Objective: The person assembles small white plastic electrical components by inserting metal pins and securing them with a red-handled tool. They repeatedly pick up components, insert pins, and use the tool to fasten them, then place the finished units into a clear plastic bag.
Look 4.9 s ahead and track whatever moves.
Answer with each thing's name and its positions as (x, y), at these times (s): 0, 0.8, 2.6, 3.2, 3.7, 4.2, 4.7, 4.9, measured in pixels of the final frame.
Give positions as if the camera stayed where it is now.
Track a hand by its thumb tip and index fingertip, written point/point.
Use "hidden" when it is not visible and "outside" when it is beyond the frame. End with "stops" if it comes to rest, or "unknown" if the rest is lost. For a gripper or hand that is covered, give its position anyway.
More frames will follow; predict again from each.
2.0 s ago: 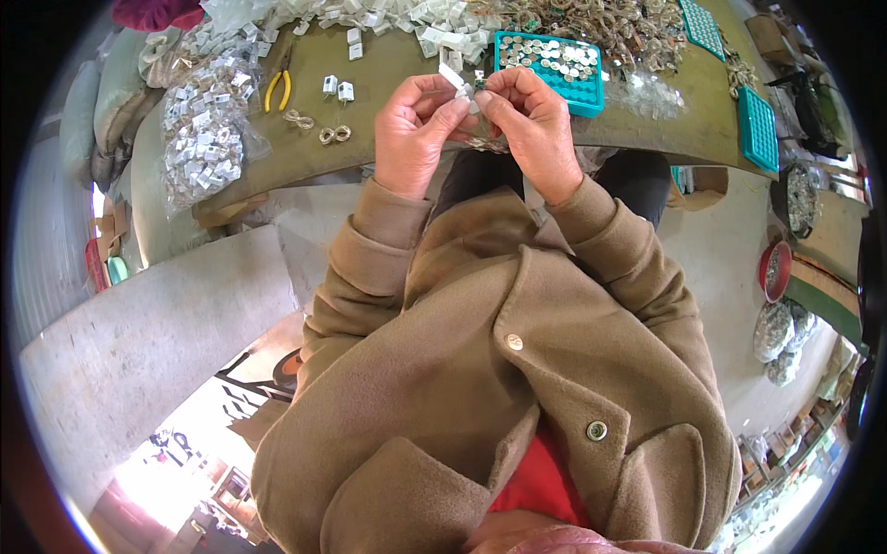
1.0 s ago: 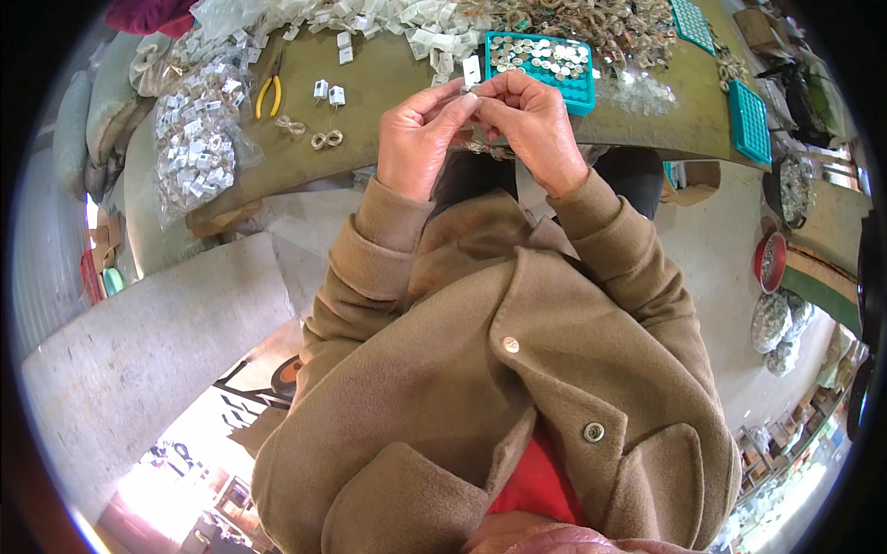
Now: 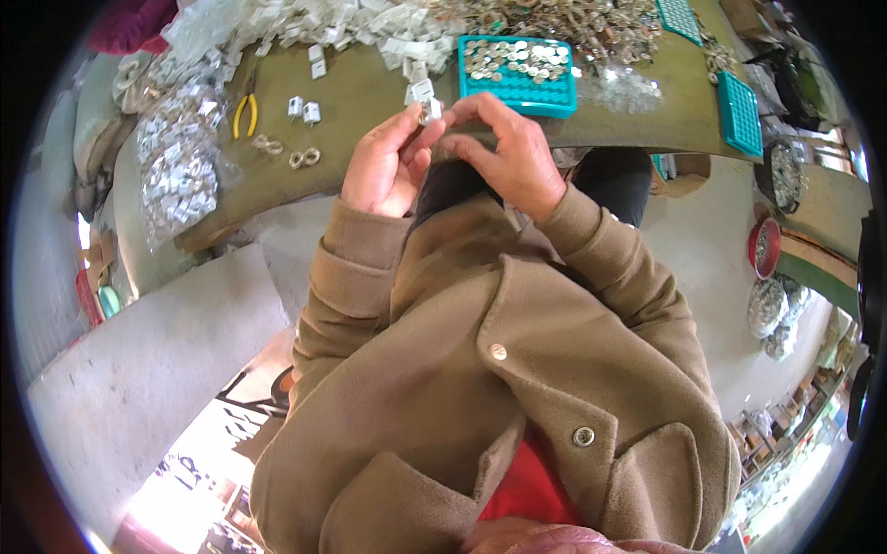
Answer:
white plastic battery case: (427, 101) (457, 105) (452, 104) (464, 106) (474, 110) (487, 117) (485, 132) (489, 137)
coiled LED wire string: (455, 144) (484, 159) (487, 152) (489, 163) (497, 167) (505, 172) (505, 173) (512, 179)
silver button cell battery: hidden hidden hidden (462, 114) (469, 119) (486, 133) hidden hidden
left hand: (407, 109)/(427, 104) (452, 122)/(461, 113) (443, 116)/(457, 116) (459, 123)/(471, 117) (471, 135)/(473, 111) (463, 130)/(484, 121) (460, 131)/(479, 127) (465, 131)/(484, 136)
right hand: (456, 135)/(461, 114) (502, 74)/(493, 66) (482, 80)/(477, 71) (482, 112)/(475, 103) (484, 121)/(484, 99) (481, 112)/(477, 124) (493, 131)/(469, 118) (491, 158)/(478, 123)

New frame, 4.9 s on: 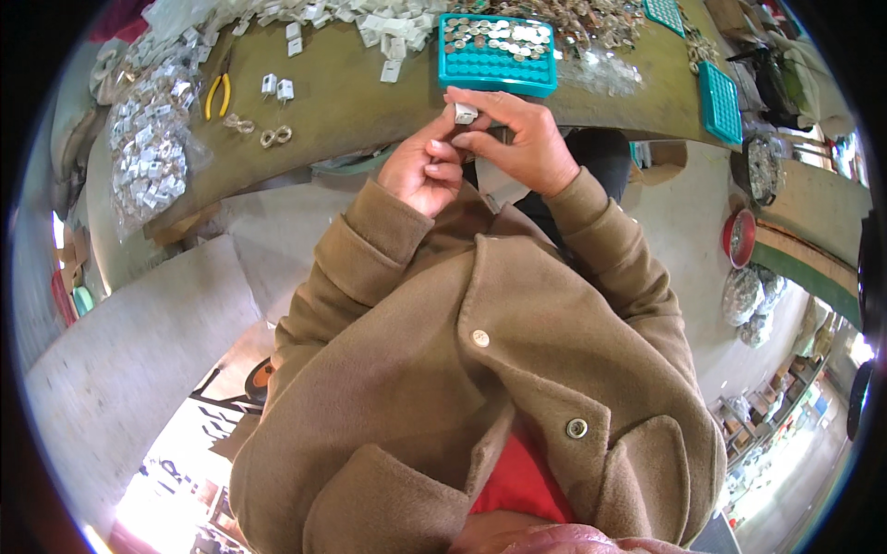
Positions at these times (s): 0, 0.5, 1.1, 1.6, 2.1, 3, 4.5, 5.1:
white plastic battery case: (466, 114) (503, 137) (517, 138) (527, 131) (525, 130) (512, 136) (310, 51) (310, 51)
coiled LED wire string: (488, 156) (503, 171) (503, 193) (502, 177) (507, 200) (503, 193) (310, 89) (310, 89)
left hand: (442, 108)/(460, 113) (494, 135)/(508, 140) (513, 135)/(526, 144) (516, 122)/(530, 135) (512, 119)/(524, 133) (508, 126)/(511, 137) (438, 97)/(450, 89) (403, 58)/(416, 37)
right hand: (467, 134)/(455, 98) (518, 151)/(523, 115) (558, 122)/(565, 99) (565, 132)/(560, 120) (542, 133)/(545, 125) (531, 132)/(531, 131) outside outside

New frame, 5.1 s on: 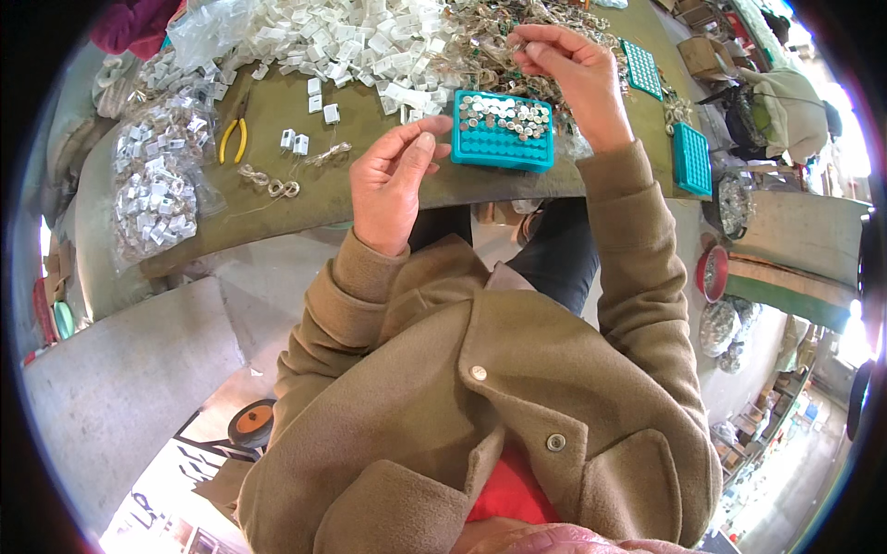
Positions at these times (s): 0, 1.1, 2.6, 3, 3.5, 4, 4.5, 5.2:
white plastic battery case: (409, 140) (409, 140) (423, 157) (468, 158) (477, 147) (486, 152) (478, 153) (448, 156)
coiled LED wire string: (496, 55) (466, 225) (486, 219) (494, 229) (486, 230) (497, 231) (496, 227) (488, 230)
left hand: (431, 140)/(442, 120) (483, 173)/(482, 173) (407, 157)/(413, 163) (457, 171)/(466, 160) (471, 174)/(471, 148) (473, 177)/(476, 155) (477, 174)/(473, 161) (440, 162)/(450, 158)
right hand: (537, 47)/(520, 26) (509, 164)/(508, 146) (483, 191)/(485, 183) (489, 187)/(491, 181) (492, 182)/(487, 180) (495, 184)/(493, 187) (492, 181)/(486, 178) (488, 196)/(489, 187)

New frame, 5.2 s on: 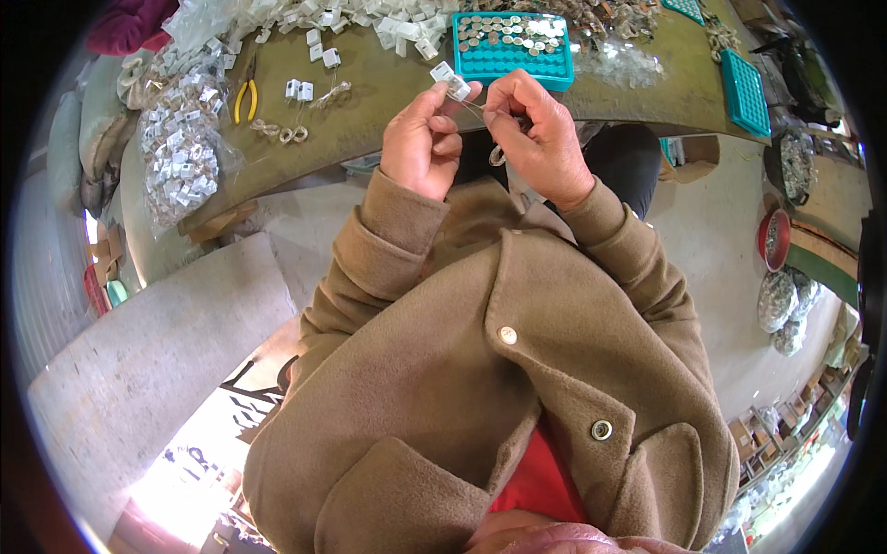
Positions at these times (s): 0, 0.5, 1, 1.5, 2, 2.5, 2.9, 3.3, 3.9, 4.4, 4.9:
white plastic battery case: (450, 80) (455, 75) (458, 76) (456, 79) (469, 81) (502, 105) (507, 86) (498, 73) stops
coiled LED wire string: (499, 154) (501, 141) (520, 135) (501, 141) (500, 127) (540, 131) (527, 131) (518, 130) (516, 124) (515, 118) (518, 125)
left hand: (437, 86)/(451, 81) (445, 80)/(456, 76) (446, 79)/(460, 79) (435, 82)/(454, 77) (444, 86)/(464, 82) (503, 113)/(512, 112) (498, 100)/(511, 97) (491, 89)/(502, 85) (489, 96)/(496, 83) (482, 82)/(494, 84) (490, 86)/(500, 83)
right hand: (493, 115)/(492, 105) (494, 108)/(496, 102) (503, 93)/(494, 98) (494, 104)/(493, 99) (521, 93)/(519, 85) (546, 49)/(545, 44) (542, 51)/(538, 45) (533, 64)/(530, 53) (507, 90)/(510, 85) (536, 48)/(529, 40) (513, 78)/(509, 68)

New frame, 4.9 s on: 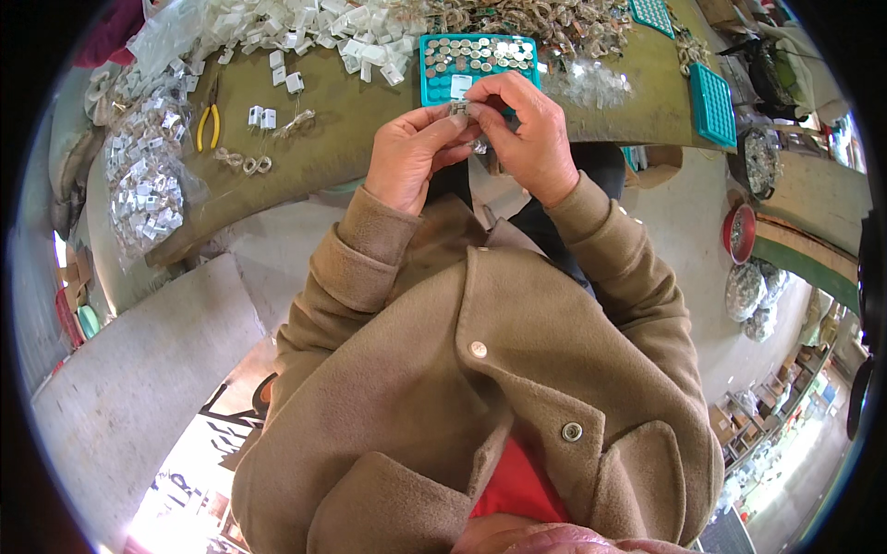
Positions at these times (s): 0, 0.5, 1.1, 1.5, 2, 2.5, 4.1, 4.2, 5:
white plastic battery case: (460, 97) (468, 105) (476, 113) (474, 123) (484, 144) (517, 158) (496, 142) (496, 142) (505, 143)
coiled LED wire string: (485, 152) (487, 160) (490, 168) (490, 167) (494, 183) hidden (496, 200) (496, 200) (504, 201)
silver button cell battery: (459, 109) (467, 117) (477, 127) (472, 135) hidden hidden hidden hidden hidden
left hand: (457, 114)/(467, 109) (469, 132)/(467, 108) (450, 127)/(468, 124) (447, 127)/(465, 124) (463, 137)/(480, 150) (509, 154)/(521, 155) (477, 132)/(502, 142) (478, 132)/(502, 141) (489, 136)/(511, 143)
right hand: (481, 106)/(478, 96) (482, 123)/(479, 116) (475, 109)/(472, 125) (478, 117)/(456, 109) (488, 154)/(480, 130) (568, 127)/(583, 105) (553, 107)/(559, 103) (554, 103)/(559, 103) (574, 98)/(568, 96)

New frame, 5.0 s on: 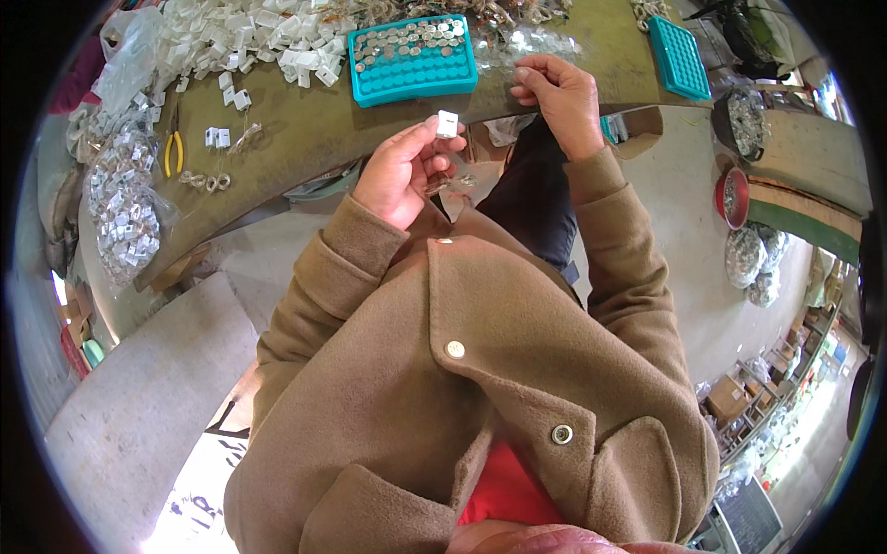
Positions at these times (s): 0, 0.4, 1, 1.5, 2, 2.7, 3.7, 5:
white plastic battery case: (448, 125) (455, 115) (446, 124) (442, 133) (415, 117) hidden hidden hidden
coiled LED wire string: hidden hidden hidden hidden hidden hidden (313, 23) (290, 43)
left hand: (429, 120)/(455, 124) (434, 112)/(459, 113) (433, 119)/(453, 123) (423, 128)/(445, 130) (414, 131)/(409, 121) (281, 121)/(266, 99) (306, 28)/(307, 18) (276, 38)/(282, 39)
right hand: (520, 69)/(515, 68) (499, 80)/(487, 78) (458, 117)/(455, 112) (458, 123)/(454, 122) (461, 104)/(457, 104) (340, 17)/(345, 8) outside/(315, 2) (319, 32)/(305, 29)

